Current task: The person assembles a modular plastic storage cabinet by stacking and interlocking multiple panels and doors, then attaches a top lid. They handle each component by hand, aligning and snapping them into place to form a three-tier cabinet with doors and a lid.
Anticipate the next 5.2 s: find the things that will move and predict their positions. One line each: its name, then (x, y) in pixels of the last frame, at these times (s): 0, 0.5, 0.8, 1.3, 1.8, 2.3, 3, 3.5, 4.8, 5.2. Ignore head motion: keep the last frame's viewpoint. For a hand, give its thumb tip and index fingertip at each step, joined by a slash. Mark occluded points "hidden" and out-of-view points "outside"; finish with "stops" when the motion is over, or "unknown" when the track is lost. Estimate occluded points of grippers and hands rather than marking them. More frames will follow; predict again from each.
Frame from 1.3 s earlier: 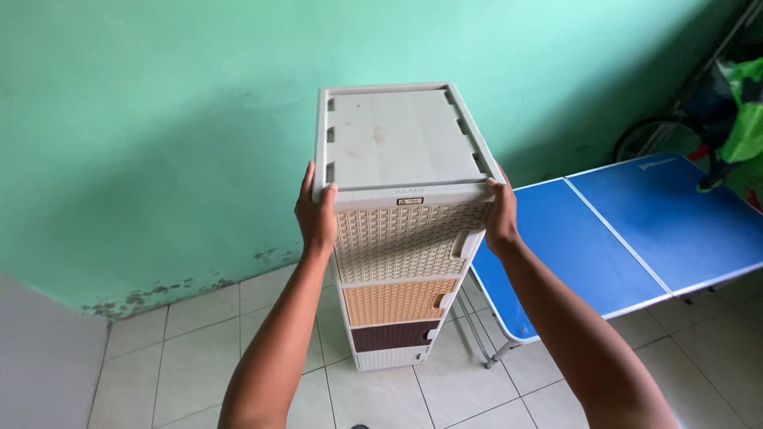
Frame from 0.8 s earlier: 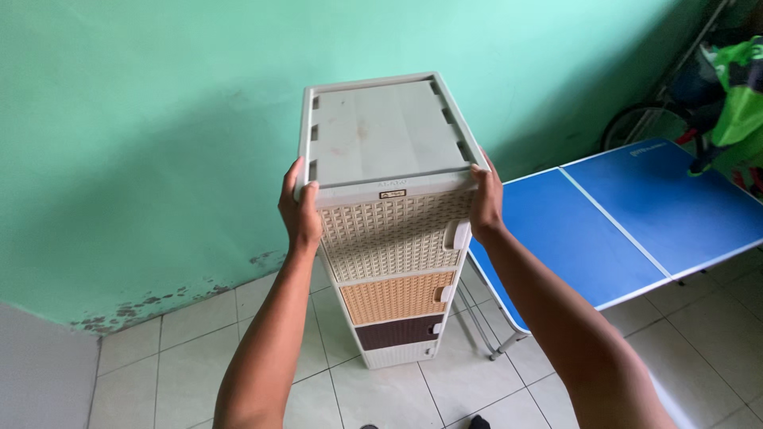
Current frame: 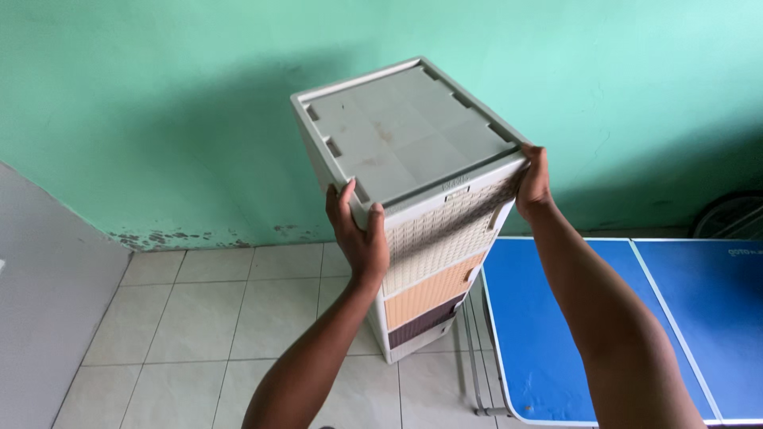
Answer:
plastic storage cabinet with multicolored doors: (414, 220) (429, 211) (432, 228) (389, 221) (400, 205) (379, 199) (381, 195) (381, 198) (392, 288) (392, 288)
left hand: (375, 208)/(350, 181) (361, 163)/(353, 135) (364, 155)/(369, 129) (303, 177)/(302, 151) (326, 169)/(320, 145) (293, 164)/(295, 140) (303, 161)/(302, 138) (301, 163)/(300, 138) (306, 149)/(314, 189) (316, 151)/(291, 112)
right hand: (534, 147)/(519, 144) (545, 165)/(532, 157) (538, 207)/(546, 184) (477, 176)/(483, 154) (499, 156)/(496, 138) (464, 162)/(472, 141) (469, 151)/(470, 135) (468, 149)/(468, 129) (511, 125)/(487, 172) (487, 128)/(486, 103)

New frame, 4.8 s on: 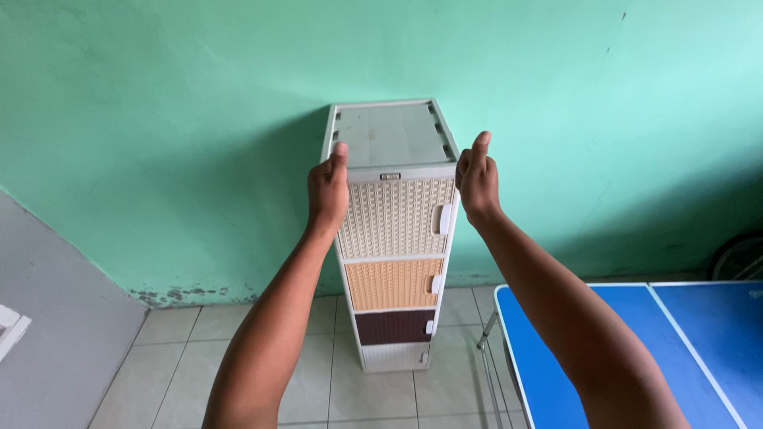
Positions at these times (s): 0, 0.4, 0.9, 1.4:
left hand: (337, 148)/(340, 184) (344, 144)/(328, 126) (386, 184)/(353, 127) (384, 185)/(352, 132)
right hand: (488, 137)/(474, 177) (468, 136)/(474, 126) (408, 176)/(442, 122) (413, 177)/(445, 126)

